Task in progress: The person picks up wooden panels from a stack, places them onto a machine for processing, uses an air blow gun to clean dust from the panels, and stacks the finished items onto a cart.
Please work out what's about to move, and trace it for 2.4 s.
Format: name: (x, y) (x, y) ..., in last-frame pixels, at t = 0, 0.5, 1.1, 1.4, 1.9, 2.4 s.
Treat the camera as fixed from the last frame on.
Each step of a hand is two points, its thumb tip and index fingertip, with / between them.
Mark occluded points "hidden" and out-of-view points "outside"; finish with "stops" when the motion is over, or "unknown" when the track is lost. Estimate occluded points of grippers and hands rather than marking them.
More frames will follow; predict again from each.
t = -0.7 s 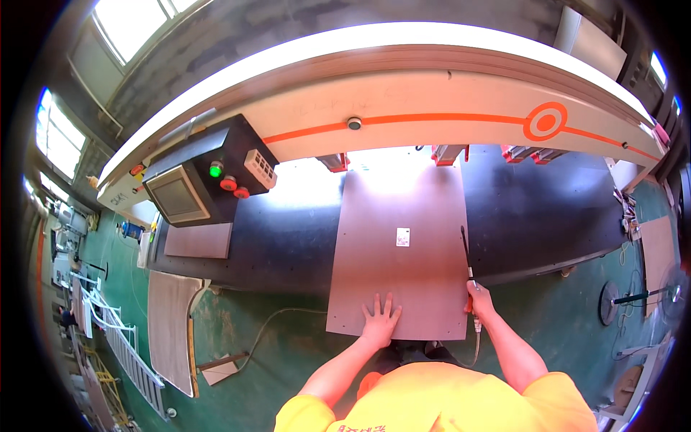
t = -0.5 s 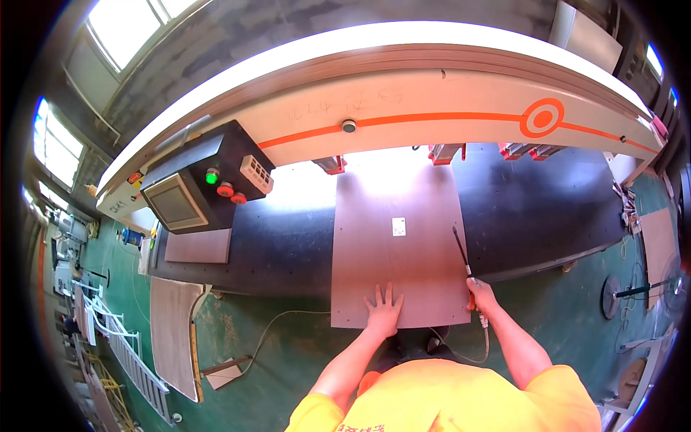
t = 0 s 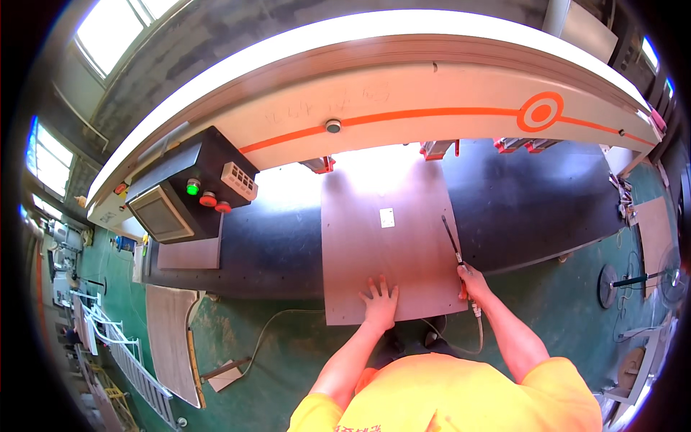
air blow gun with hose: (461, 265) (482, 263) (501, 323) (488, 353) (485, 365) (463, 372)
left hand: (390, 320)/(397, 287) (389, 321)/(403, 288) (394, 317)/(405, 284) (394, 322)/(400, 286) (393, 321)/(389, 289) (354, 422)/(340, 420)
right hand: (462, 269)/(462, 264) (471, 255)/(469, 269) (497, 331)/(494, 342) (487, 361)/(481, 372) (486, 369)/(477, 378) (467, 373)/(462, 386)

